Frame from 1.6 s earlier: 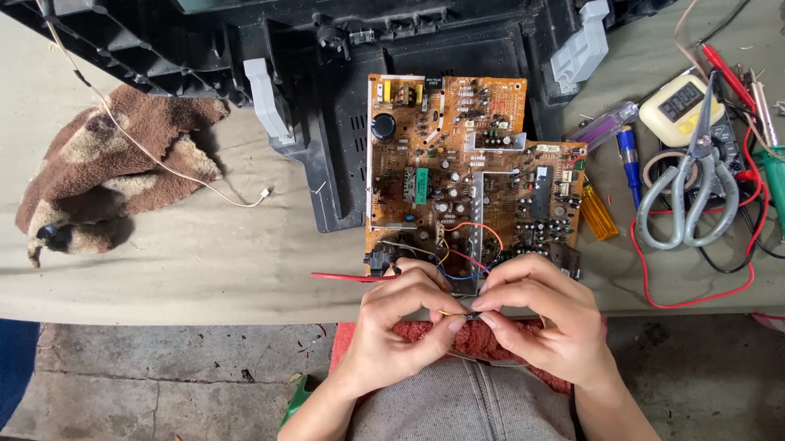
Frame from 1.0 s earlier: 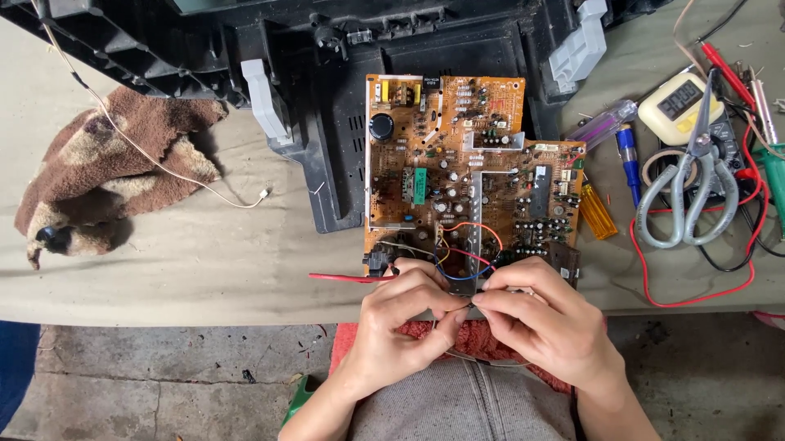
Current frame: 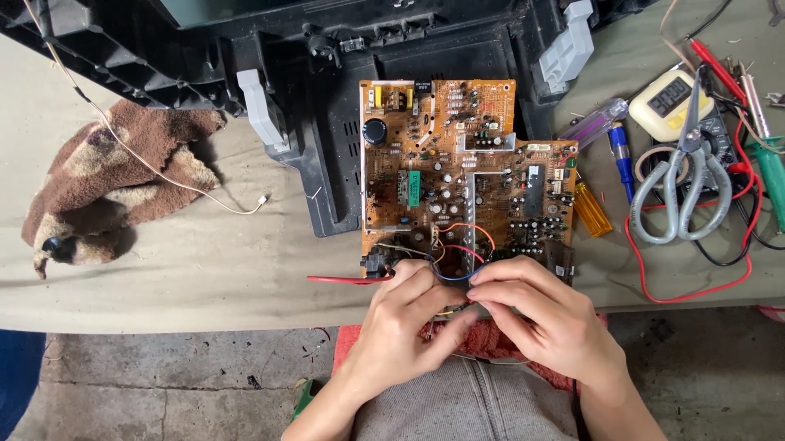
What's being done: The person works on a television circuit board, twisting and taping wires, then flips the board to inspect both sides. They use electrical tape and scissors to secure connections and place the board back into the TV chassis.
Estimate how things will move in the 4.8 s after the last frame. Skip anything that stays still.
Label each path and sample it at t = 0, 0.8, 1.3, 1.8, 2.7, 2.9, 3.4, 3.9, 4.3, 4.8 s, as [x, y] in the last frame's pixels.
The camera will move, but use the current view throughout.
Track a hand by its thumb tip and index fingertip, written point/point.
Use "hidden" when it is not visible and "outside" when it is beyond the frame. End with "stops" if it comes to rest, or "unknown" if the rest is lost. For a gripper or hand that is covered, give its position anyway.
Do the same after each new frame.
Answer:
orange and green TV circuit board with attached wires: [466, 186] [466, 186] [466, 194] [471, 208] [467, 208] [470, 209] [467, 209] [466, 209] [462, 221] [467, 238]
left hand: [473, 312]/[465, 299] [364, 338]/[330, 305] [369, 386]/[369, 376] [381, 412]/[406, 405] [387, 402]/[410, 391] [382, 403]/[408, 389] [389, 398]/[411, 390] [414, 398]/[411, 392] [397, 414]/[394, 407] [335, 329]/[345, 323]
right hand: [486, 303]/[474, 293] [493, 316]/[477, 310] [391, 334]/[376, 330] [412, 338]/[388, 353] [404, 333]/[390, 357] [420, 337]/[401, 324] [415, 334]/[401, 340] [417, 335]/[402, 325] [442, 399]/[404, 341] [513, 339]/[540, 304]

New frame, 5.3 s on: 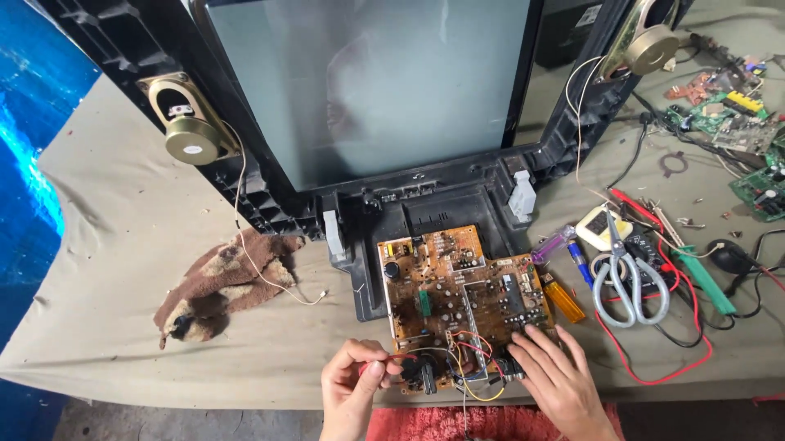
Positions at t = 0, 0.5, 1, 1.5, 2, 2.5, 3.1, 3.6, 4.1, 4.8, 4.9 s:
orange and green TV circuit board with attached wires: [464, 309] [465, 318] [456, 332] [483, 332] [457, 293] [450, 293] [447, 291] [449, 292] [453, 290] [460, 289] [460, 289]
left hand: [381, 363]/[383, 359] [333, 337]/[354, 315] [355, 339]/[365, 299] [356, 359]/[365, 309] [359, 316]/[390, 314] [372, 328]/[377, 349] [374, 327]/[383, 353] [376, 327]/[397, 329] [399, 345]/[396, 331] [404, 339]/[403, 335] [403, 337]/[402, 333]
right hand: [521, 368]/[510, 347] [504, 390]/[511, 362] [500, 407]/[509, 378] [589, 398]/[579, 372] [539, 357]/[546, 327] [526, 322]/[520, 307] [561, 354]/[556, 336] [530, 373]/[540, 327] [530, 368]/[537, 330] [539, 371]/[549, 333] [538, 369]/[547, 332]

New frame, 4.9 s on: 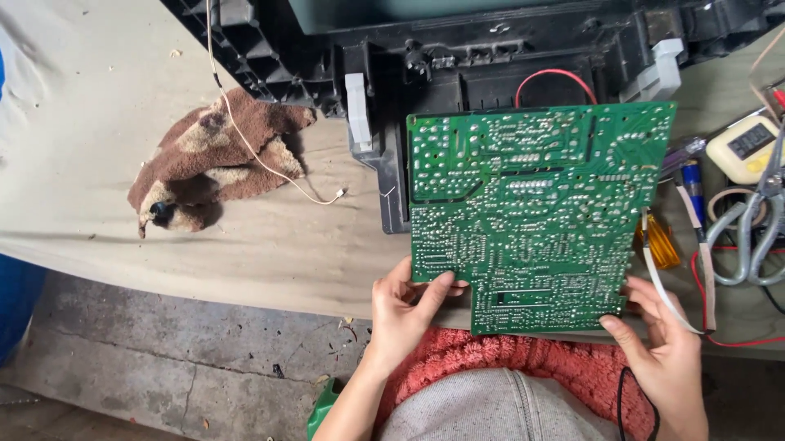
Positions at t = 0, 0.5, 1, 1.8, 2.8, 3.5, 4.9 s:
orange and green TV circuit board with attached wires: [534, 217] [519, 218] [517, 220] [522, 222] outside [764, 240] [583, 189]
left hand: [452, 278]/[450, 269] [440, 267]/[442, 256] [433, 265]/[441, 258] [443, 283]/[444, 241] [500, 215]/[509, 185] [519, 237]/[526, 203] [513, 349]/[538, 312]
right hand: [606, 322]/[628, 280] [606, 320]/[618, 294] [515, 274]/[546, 215] [515, 380]/[546, 322] outside outside [682, 161]/[676, 200]

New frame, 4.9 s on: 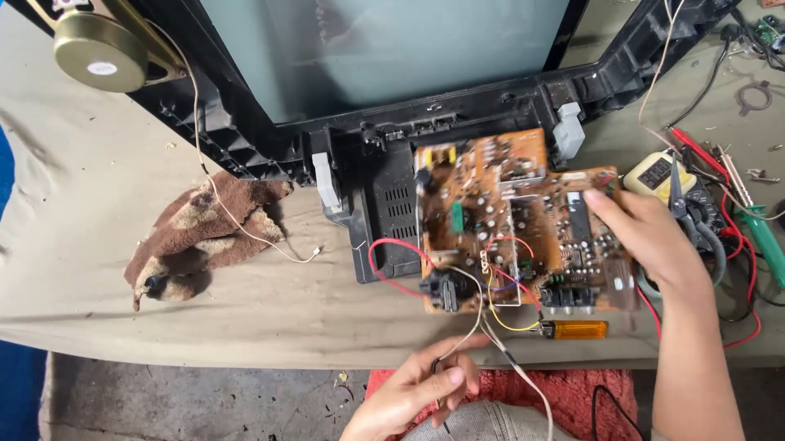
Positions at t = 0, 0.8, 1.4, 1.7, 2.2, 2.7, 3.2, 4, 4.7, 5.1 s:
orange and green TV circuit board with attached wires: [515, 227] [491, 229] stops
left hand: [463, 372]/[488, 338] [438, 388]/[489, 348] [488, 373]/[506, 342] [485, 373]/[502, 346] [488, 370]/[507, 354] [481, 394]/[486, 369] [447, 386]/[450, 385] [420, 364]/[442, 358] [460, 376]/[461, 366] [446, 379]/[450, 366]
right hand: [589, 196]/[593, 228] [590, 264]/[585, 262] [488, 413]/outside [488, 423]/outside [494, 415]/outside [462, 412]/[491, 437] [483, 395]/[476, 387] [455, 339]/[448, 319] [467, 329]/[453, 316] [463, 330]/[450, 317]

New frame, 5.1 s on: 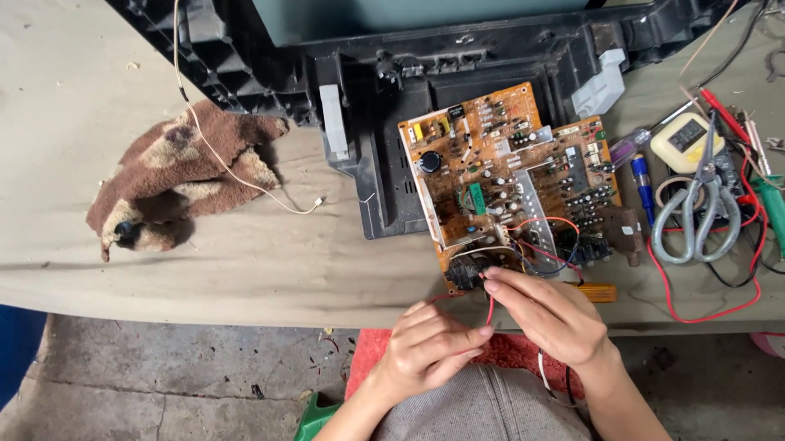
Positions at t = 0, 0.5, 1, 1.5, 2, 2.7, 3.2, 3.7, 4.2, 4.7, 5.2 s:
left hand: [480, 347]/[486, 333] [459, 305]/[466, 288] [446, 257]/[452, 259] [454, 241]/[464, 244] [453, 238]/[463, 242] [451, 243]/[462, 244] [446, 245]/[458, 245] [443, 255]/[453, 254] [444, 255]/[453, 254] [444, 253]/[453, 253] [450, 275]/[458, 271]
right hand: [501, 296]/[489, 283] [502, 277]/[494, 273] [504, 273]/[496, 251] [509, 259]/[496, 258] [499, 257]/[502, 257] [499, 266]/[499, 263] [495, 269]/[498, 272] [495, 273]/[493, 271] [495, 273]/[484, 265] [503, 272]/[514, 272] [480, 286]/[511, 289]

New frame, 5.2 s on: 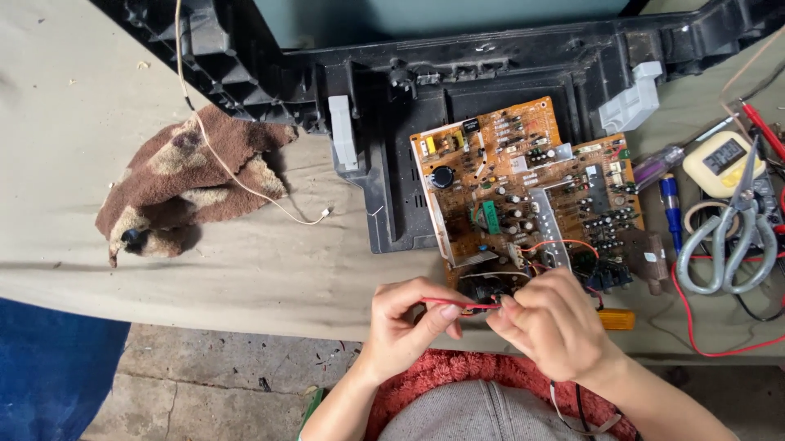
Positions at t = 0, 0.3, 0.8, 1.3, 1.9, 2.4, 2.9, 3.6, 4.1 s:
left hand: [458, 308]/[467, 302] [460, 317]/[468, 313] [508, 316]/[501, 303] [511, 303]/[509, 292] [511, 301]/[508, 294] [504, 318]/[502, 311] [510, 332]/[518, 341] [523, 331]/[516, 333] [537, 375]/[523, 345]
right hand: [490, 314]/[523, 321] [494, 308]/[519, 303] [519, 312]/[506, 297] [522, 304]/[528, 302] [517, 293]/[540, 310] [514, 293]/[522, 312] [534, 304]/[532, 298] [509, 322]/[520, 314] [502, 312]/[517, 325]

